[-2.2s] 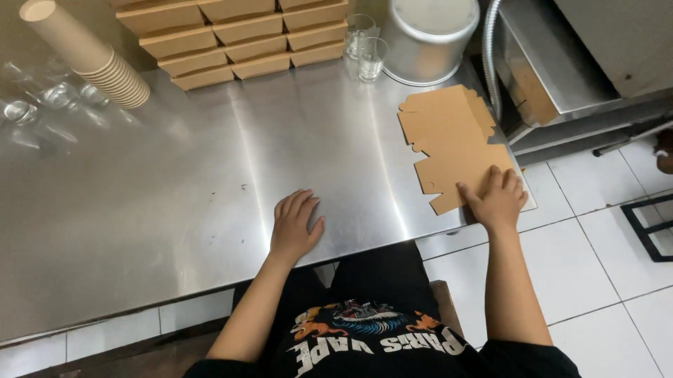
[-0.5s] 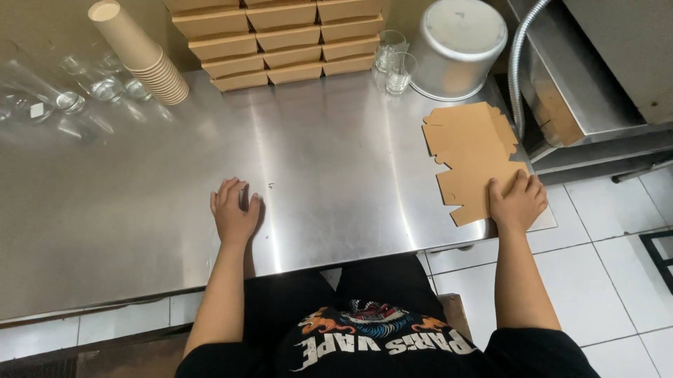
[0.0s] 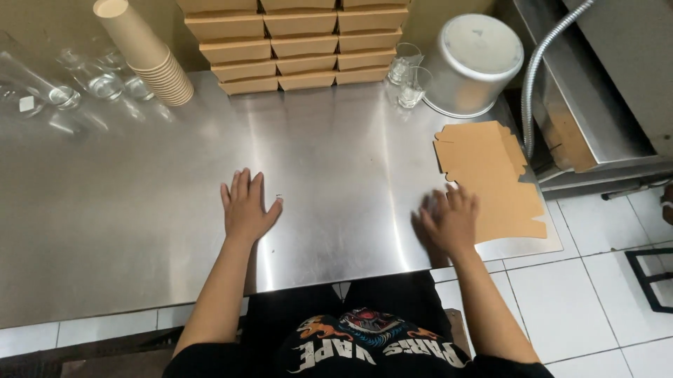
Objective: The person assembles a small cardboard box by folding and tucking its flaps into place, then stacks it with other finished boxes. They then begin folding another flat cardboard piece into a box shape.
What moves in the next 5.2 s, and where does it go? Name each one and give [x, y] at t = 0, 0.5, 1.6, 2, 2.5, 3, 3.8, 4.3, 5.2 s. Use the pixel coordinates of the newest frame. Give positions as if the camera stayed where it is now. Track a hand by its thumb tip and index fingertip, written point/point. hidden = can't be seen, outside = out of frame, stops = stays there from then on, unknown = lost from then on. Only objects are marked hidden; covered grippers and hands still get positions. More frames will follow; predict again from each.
left hand: [283, 201]/[262, 176] [334, 217]/[321, 184] [334, 217]/[324, 184] [335, 216]/[324, 183] [335, 216]/[324, 183] [378, 230]/[374, 198] [506, 230]/[492, 212] [500, 226]/[490, 217] [494, 211]/[484, 213]
right hand: [421, 211]/[435, 191] [381, 204]/[390, 184] [511, 230]/[548, 231] [513, 228]/[553, 227] [513, 229]/[552, 226] [511, 229]/[549, 227] [554, 212]/[548, 216] [526, 218]/[539, 217] [520, 233]/[548, 228]

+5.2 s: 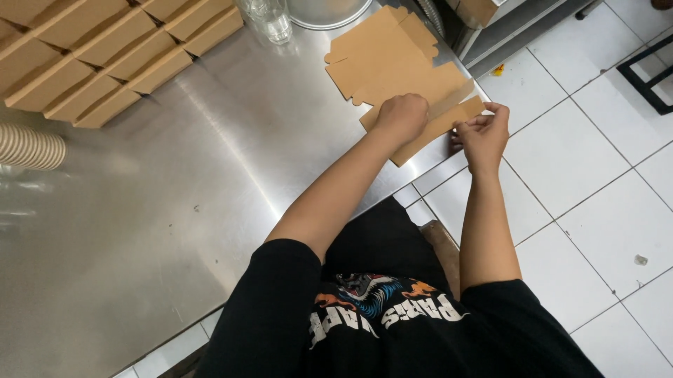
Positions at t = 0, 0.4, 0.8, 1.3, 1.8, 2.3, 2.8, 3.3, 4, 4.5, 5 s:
flat brown cardboard box blank: [397, 79] [399, 72] [400, 75] [400, 74] [348, 52] [244, 180] [249, 185] [248, 182] [241, 188] [248, 185] [239, 189]
left hand: [424, 113]/[416, 119] [425, 105]/[414, 116] [420, 120]/[421, 123] [426, 125]/[424, 111] [340, 81]/[349, 104] [185, 188]/[183, 189] [204, 211]/[169, 201] [236, 204]/[205, 180] [286, 197]/[267, 170] stops
right hand: [457, 125]/[484, 106] [435, 108]/[441, 104] [433, 104]/[435, 105] [441, 114]/[436, 112] [337, 112]/[333, 98] [287, 154]/[305, 121] [278, 190]/[293, 138] [288, 181]/[281, 147] [293, 217]/[292, 190] [281, 162]/[273, 139] [303, 215]/[294, 188]

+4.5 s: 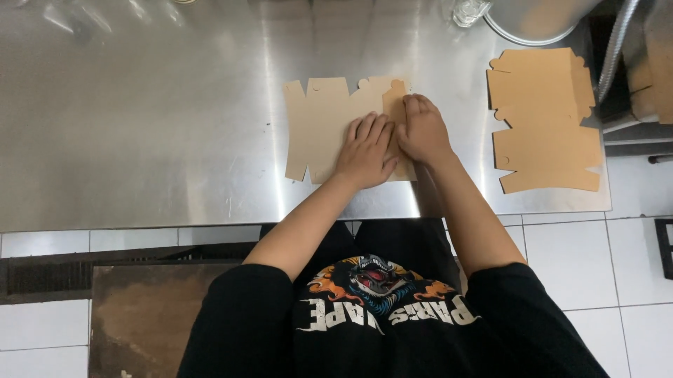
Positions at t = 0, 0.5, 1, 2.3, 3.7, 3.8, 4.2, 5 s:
flat brown cardboard box blank: [350, 128] [348, 127] [349, 128] [348, 126] [377, 127] stops
left hand: [398, 160]/[392, 126] [397, 158]/[392, 125] [396, 160]/[391, 126] [390, 159]/[391, 125] [374, 142]/[378, 116] [370, 147]/[375, 119] [386, 153]/[377, 117] [384, 155]/[377, 117]
right hand: [402, 126]/[405, 102] [403, 184]/[406, 156] [399, 131]/[405, 104] [396, 144]/[405, 117] [372, 166]/[379, 144] [364, 173]/[384, 148] [386, 187]/[408, 163] [379, 162]/[407, 136]

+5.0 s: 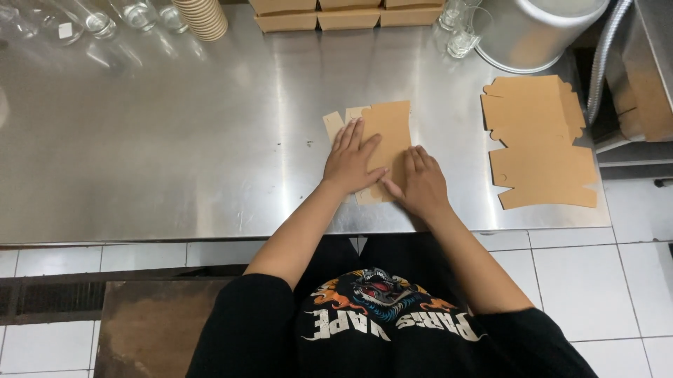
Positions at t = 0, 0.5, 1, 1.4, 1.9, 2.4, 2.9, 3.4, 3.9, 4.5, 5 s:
flat brown cardboard box blank: [379, 150] [378, 151] [380, 150] [380, 150] [380, 151] [399, 146] [425, 138] [392, 145] [378, 141] [372, 143] [371, 145]
left hand: [386, 171]/[380, 137] [386, 172]/[380, 138] [386, 171]/[379, 137] [387, 169]/[379, 138] [369, 149]/[369, 123] [360, 157]/[355, 122] [366, 173]/[359, 141] [366, 163]/[359, 130] [368, 151]/[366, 118] [387, 154]/[385, 135] [386, 153]/[385, 135]
right hand: [382, 177]/[408, 154] [381, 172]/[407, 150] [385, 178]/[410, 160] [384, 183]/[409, 163] [379, 201]/[401, 146] [435, 168]/[430, 153] [459, 150]/[464, 153] [418, 157]/[414, 153] [364, 190]/[370, 161] [376, 168]/[406, 142] [379, 182]/[405, 149]

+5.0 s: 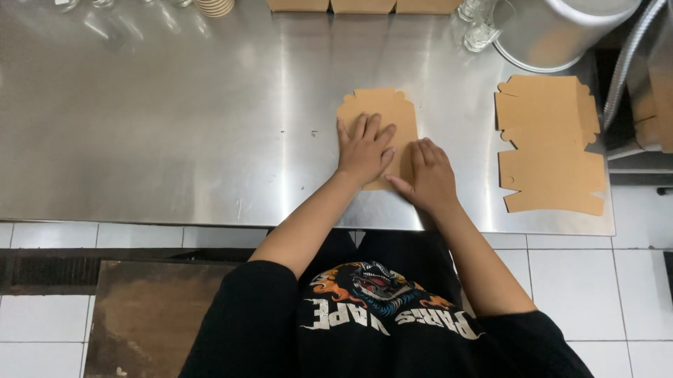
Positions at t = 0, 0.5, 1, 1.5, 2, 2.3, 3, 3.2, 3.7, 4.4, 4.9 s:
flat brown cardboard box blank: [379, 139] [379, 138] [378, 138] [378, 138] [378, 139] [378, 137] [378, 136] [380, 135] [425, 131] [401, 138] [379, 152]
left hand: [393, 149]/[394, 130] [393, 148]/[393, 130] [395, 148]/[395, 130] [392, 149]/[394, 131] [393, 149]/[394, 131] [392, 149]/[391, 131] [351, 160]/[340, 147] [354, 160]/[344, 147] [354, 153]/[338, 140] [342, 135]/[329, 110] [357, 107]/[361, 99]
right hand: [384, 178]/[413, 145] [378, 144]/[409, 115] [381, 185]/[415, 148] [380, 156]/[411, 126] [381, 152]/[409, 122] [382, 136]/[407, 105] [398, 182]/[407, 146] [403, 173]/[394, 146] [428, 167]/[423, 165] [444, 154]/[450, 144] [398, 185]/[402, 173]

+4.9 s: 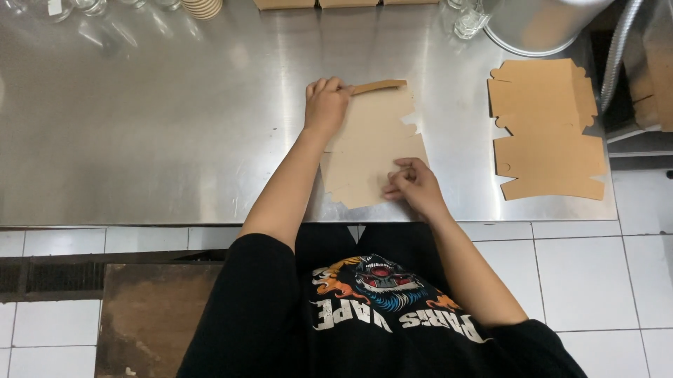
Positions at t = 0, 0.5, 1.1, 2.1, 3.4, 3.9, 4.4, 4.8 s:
flat brown cardboard box blank: [372, 145] [372, 145] [375, 146] [371, 147] [379, 145] [379, 142] [389, 120] [387, 110]
left hand: [348, 100]/[352, 93] [383, 131]/[371, 102] [372, 122]/[361, 94] [382, 125]/[358, 91] [342, 151]/[324, 119] [338, 188]/[316, 160] [351, 153]/[327, 134] [382, 162]/[371, 137]
right hand: [392, 177]/[396, 165] [398, 181]/[404, 166] [367, 111]/[366, 92] [377, 110]/[380, 88] [410, 94]/[447, 66] [433, 179]/[450, 160] [423, 155]/[446, 134] [419, 142]/[432, 125]

